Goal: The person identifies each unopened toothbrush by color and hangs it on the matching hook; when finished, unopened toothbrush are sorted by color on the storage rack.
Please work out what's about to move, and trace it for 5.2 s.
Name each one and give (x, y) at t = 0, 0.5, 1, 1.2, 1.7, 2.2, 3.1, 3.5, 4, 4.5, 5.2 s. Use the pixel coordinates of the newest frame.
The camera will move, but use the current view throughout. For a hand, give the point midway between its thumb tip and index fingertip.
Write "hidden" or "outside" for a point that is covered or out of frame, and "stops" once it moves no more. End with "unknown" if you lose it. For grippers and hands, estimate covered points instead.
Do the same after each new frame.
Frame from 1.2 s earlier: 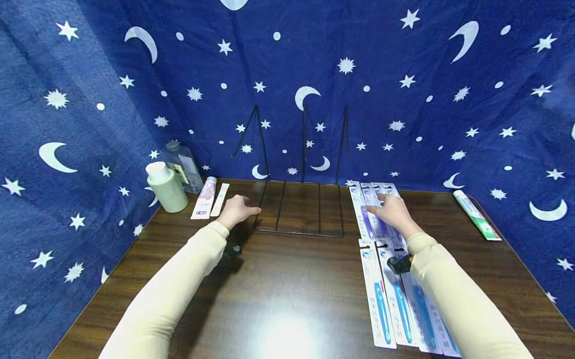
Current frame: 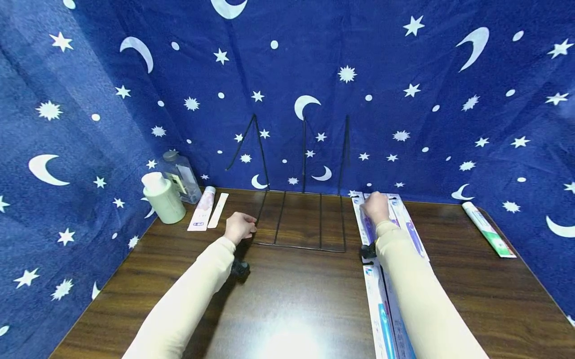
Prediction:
purple packaged toothbrush: (363, 221) (363, 217) (366, 199) (366, 195) (367, 193) (347, 202) (296, 204) (299, 200) (297, 180) (299, 163) (301, 156)
right hand: (365, 208) (367, 203) (371, 180) (373, 180) (382, 182) (360, 192) (302, 196) (305, 190) (302, 173) (303, 156) (304, 147)

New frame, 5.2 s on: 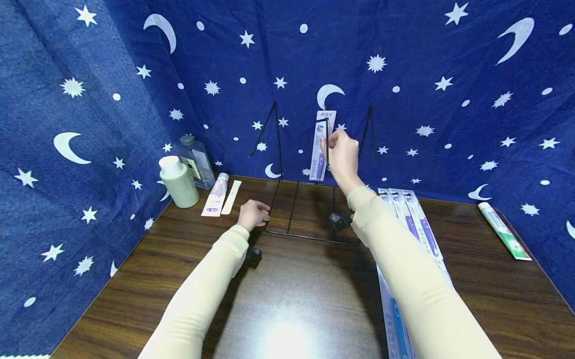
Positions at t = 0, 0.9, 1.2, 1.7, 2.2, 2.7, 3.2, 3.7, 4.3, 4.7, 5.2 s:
purple packaged toothbrush: (389, 204) (389, 204) (389, 204) (389, 204) (389, 204) (397, 220) (395, 215) (399, 198) (408, 182) (403, 188) (377, 196)
right hand: (326, 139) (370, 173) (393, 188) (408, 203) (399, 204) (396, 206) (394, 203) (401, 179) (417, 173) (411, 177) (382, 185)

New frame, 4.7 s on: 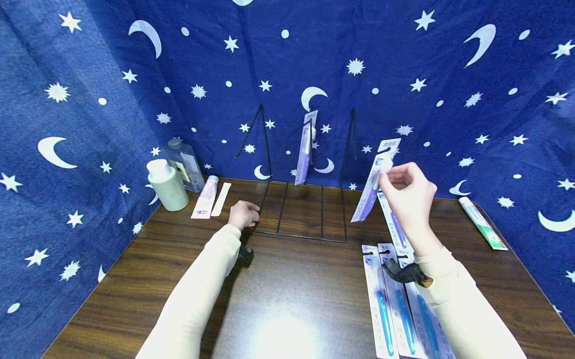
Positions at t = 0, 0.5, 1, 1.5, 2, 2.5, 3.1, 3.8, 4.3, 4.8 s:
purple packaged toothbrush: (374, 182) (350, 189) (313, 193) (308, 191) (304, 172) (305, 158) stops
right hand: (389, 173) (361, 181) (321, 187) (314, 181) (310, 164) (310, 148) (317, 147) (362, 184) (399, 196) (397, 197)

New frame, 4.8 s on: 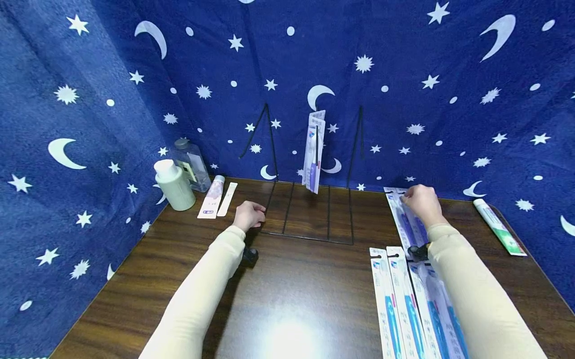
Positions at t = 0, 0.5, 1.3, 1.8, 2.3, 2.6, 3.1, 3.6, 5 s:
purple packaged toothbrush: (402, 220) (402, 220) (400, 215) (399, 208) (408, 195) (405, 183) (393, 182) (364, 193) (309, 170)
right hand: (407, 198) (408, 203) (401, 201) (404, 191) (417, 176) (420, 173) (408, 175) (378, 185) (316, 167)

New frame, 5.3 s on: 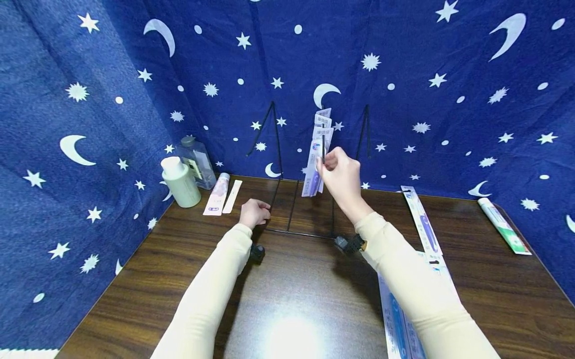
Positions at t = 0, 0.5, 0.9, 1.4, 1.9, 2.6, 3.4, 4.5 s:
purple packaged toothbrush: (423, 220) (423, 220) (423, 220) (423, 220) (423, 220) (423, 220) (425, 205) (459, 181)
right hand: (322, 158) (329, 162) (361, 175) (414, 193) (431, 199) (430, 202) (419, 202) (435, 178)

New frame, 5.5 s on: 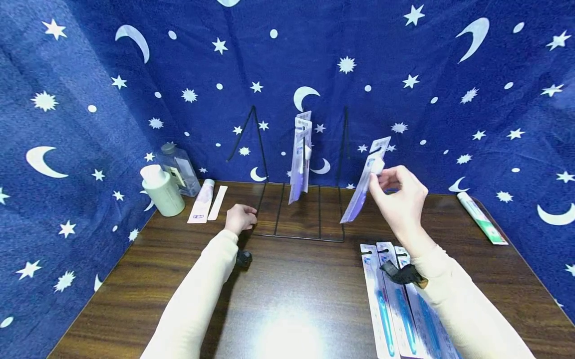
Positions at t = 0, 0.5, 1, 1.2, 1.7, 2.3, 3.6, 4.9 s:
purple packaged toothbrush: (365, 182) (330, 194) (307, 195) (302, 194) (300, 183) (299, 177) stops
blue packaged toothbrush: (379, 301) (379, 301) (379, 301) (379, 301) (379, 301) (379, 301) (379, 301) (370, 286)
right hand: (380, 176) (341, 189) (312, 190) (308, 189) (305, 180) (305, 173) (374, 255) (375, 252)

